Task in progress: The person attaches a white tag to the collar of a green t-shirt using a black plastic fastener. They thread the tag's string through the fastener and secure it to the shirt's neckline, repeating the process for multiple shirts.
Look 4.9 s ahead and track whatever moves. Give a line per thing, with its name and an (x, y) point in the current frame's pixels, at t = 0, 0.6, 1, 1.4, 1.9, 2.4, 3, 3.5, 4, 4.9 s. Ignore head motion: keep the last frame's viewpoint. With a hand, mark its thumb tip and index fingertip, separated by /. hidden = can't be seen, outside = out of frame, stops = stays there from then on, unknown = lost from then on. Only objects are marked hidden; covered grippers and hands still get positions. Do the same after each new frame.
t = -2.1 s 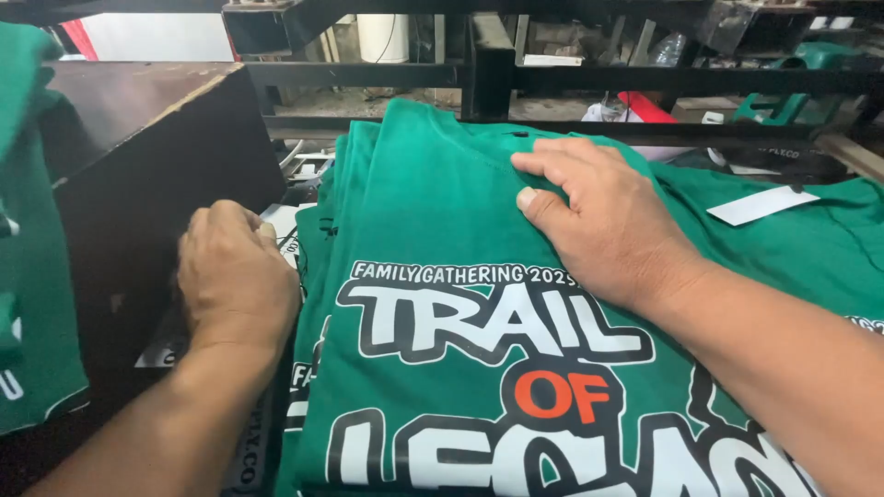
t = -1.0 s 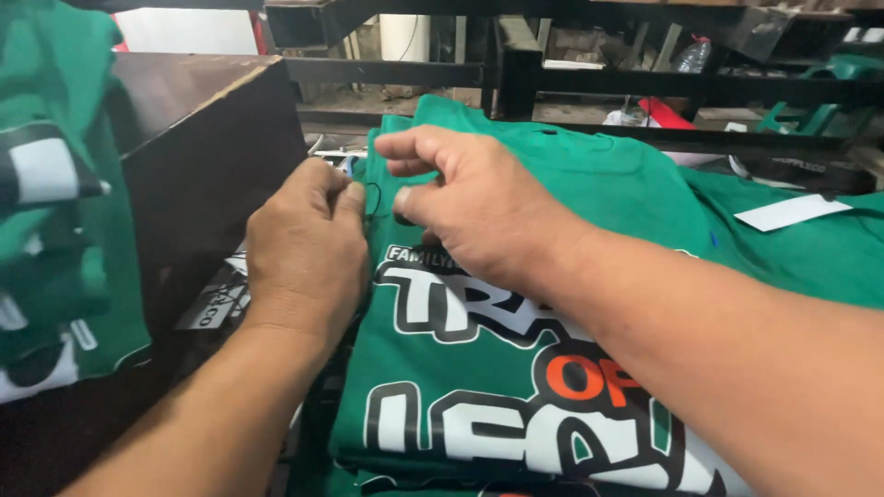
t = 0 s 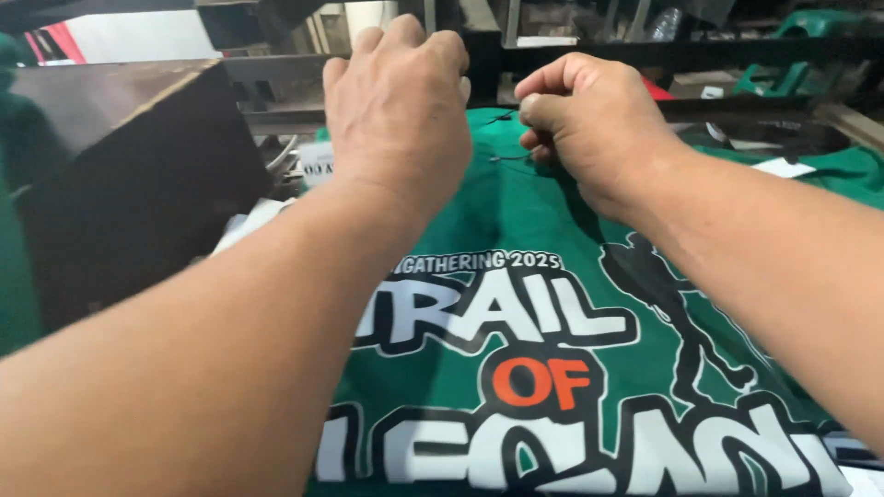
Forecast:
white hang tag with black string: (318, 164) (350, 154) (337, 161) (351, 163) (347, 169) (342, 173) (344, 175) (343, 174) (337, 175) (326, 187)
left hand: (457, 85)/(453, 77) (499, 120)/(498, 124) (469, 119)/(479, 116) (510, 121)/(511, 60) (502, 125)/(498, 145) (517, 132)/(514, 63) (510, 116)/(504, 141) (525, 135)/(511, 150) (514, 132)/(509, 150) (475, 119)/(476, 132)
right hand: (524, 114)/(521, 101) (533, 138)/(520, 116) (543, 128)/(530, 129) (541, 127)/(540, 140) (538, 136)/(539, 128) (545, 129)/(543, 126) (537, 123)/(550, 129) (541, 121)/(539, 107) (539, 133)/(537, 115) (500, 148)/(494, 131)

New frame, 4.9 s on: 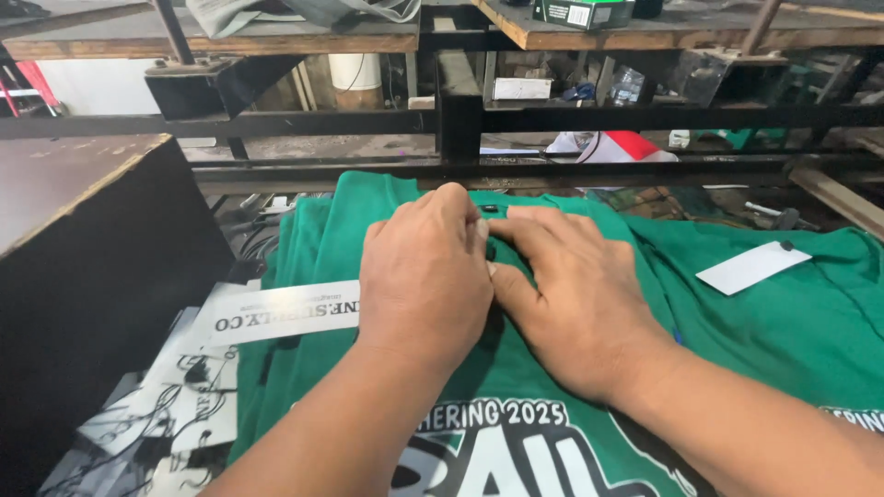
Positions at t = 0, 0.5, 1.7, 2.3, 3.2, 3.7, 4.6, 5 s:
white hang tag with black string: (287, 311) (290, 313) (286, 331) (254, 308) (235, 330) (236, 327) (240, 333) (228, 332)
green printed t-shirt: (518, 414) (518, 414) (518, 414) (518, 414) (502, 393) (507, 394) stops
left hand: (465, 226)/(466, 240) (472, 228)/(466, 235) (468, 233)/(466, 248) (456, 181)/(450, 191) (462, 190)/(467, 203) (468, 191)/(477, 203) (441, 190)/(448, 187) (450, 188)/(460, 191)
right hand: (495, 266)/(485, 234) (500, 266)/(488, 234) (497, 274)/(494, 240) (493, 269)/(493, 237) (482, 191)/(481, 203) (486, 193)/(485, 201) (489, 206)/(484, 205) (491, 188)/(491, 195)

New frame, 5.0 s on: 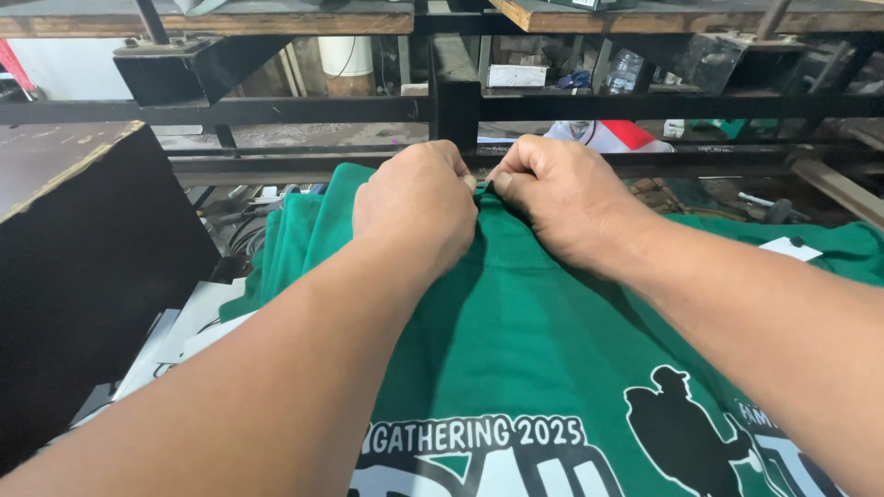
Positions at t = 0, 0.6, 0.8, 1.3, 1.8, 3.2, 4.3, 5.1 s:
left hand: (451, 180)/(461, 184) (454, 178)/(458, 186) (455, 169)/(460, 180) (447, 175)/(446, 172) (449, 182)/(451, 170) (454, 192)/(457, 171) (459, 190)/(475, 180) (444, 190)/(461, 173)
right hand: (494, 181)/(494, 188) (503, 205)/(502, 205) (505, 195)/(501, 202) (510, 191)/(507, 201) stops

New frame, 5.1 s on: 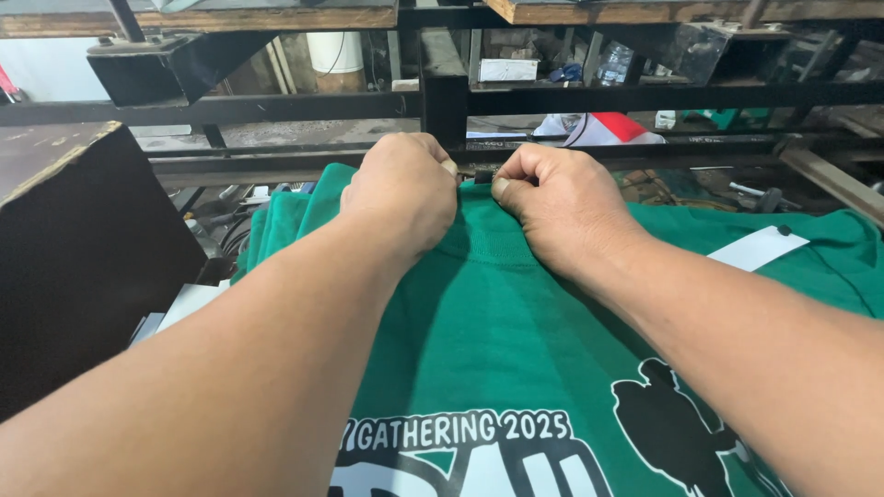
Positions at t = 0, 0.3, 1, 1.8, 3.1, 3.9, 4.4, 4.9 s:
left hand: (429, 186)/(446, 168) (437, 183)/(449, 167) (451, 205)/(458, 170) (438, 190)/(447, 170) (438, 202)/(450, 188) (444, 204)/(449, 179) (444, 217)/(452, 185) (444, 228)/(457, 197)

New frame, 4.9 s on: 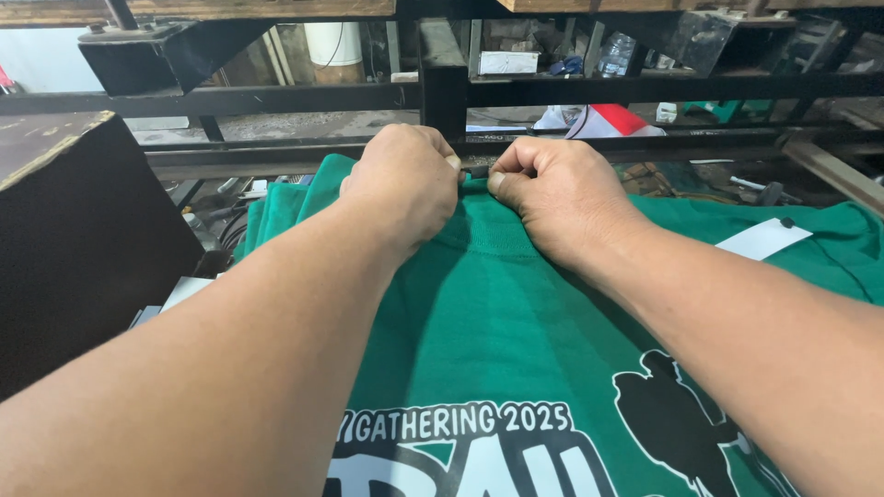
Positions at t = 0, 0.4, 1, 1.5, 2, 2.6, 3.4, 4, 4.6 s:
left hand: (443, 220)/(457, 188) (444, 193)/(452, 165) (441, 145)/(459, 159) (474, 156)/(461, 189) (474, 166)/(464, 186) (454, 154)/(449, 178) (456, 153)/(472, 165) (463, 162)/(474, 166) (437, 154)/(444, 168)
right hand: (496, 183)/(488, 192) (494, 183)/(486, 191) (495, 165)/(492, 158) (480, 168)/(485, 180) (474, 173)/(476, 177) (499, 173)/(494, 166) (485, 165)/(487, 167) (492, 158)/(492, 177) (496, 186)/(492, 192)

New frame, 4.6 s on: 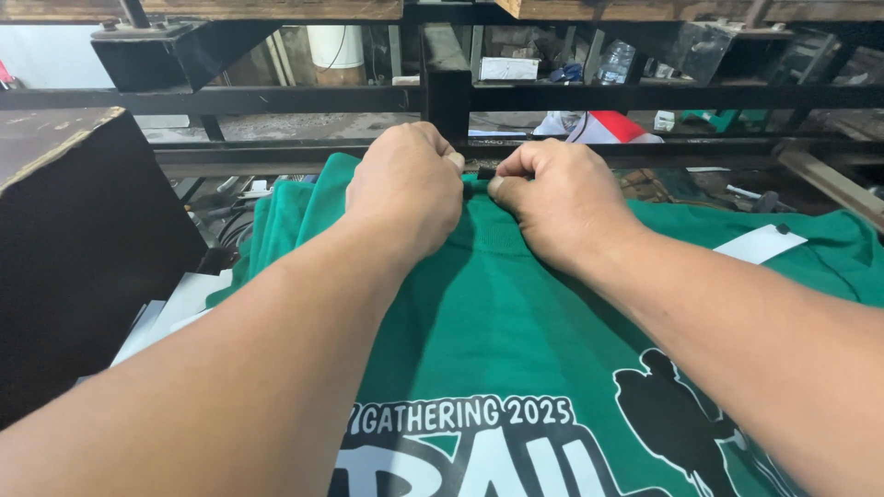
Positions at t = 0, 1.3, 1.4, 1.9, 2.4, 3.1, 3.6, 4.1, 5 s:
white hang tag with black string: (186, 324) hidden hidden hidden hidden (377, 287) hidden hidden hidden
left hand: (441, 153)/(448, 167) (447, 173)/(462, 168) (446, 173)/(462, 169) (448, 160)/(468, 163) (452, 164)/(467, 169) (462, 162)/(463, 172) (454, 172)/(463, 176) (456, 167)/(460, 173) (455, 157)/(467, 161)
right hand: (499, 186)/(495, 191) (506, 178)/(498, 191) (504, 177)/(497, 192) (505, 177)/(494, 192) (511, 174)/(495, 190) (509, 175)/(495, 191) (514, 185)/(502, 191) stops

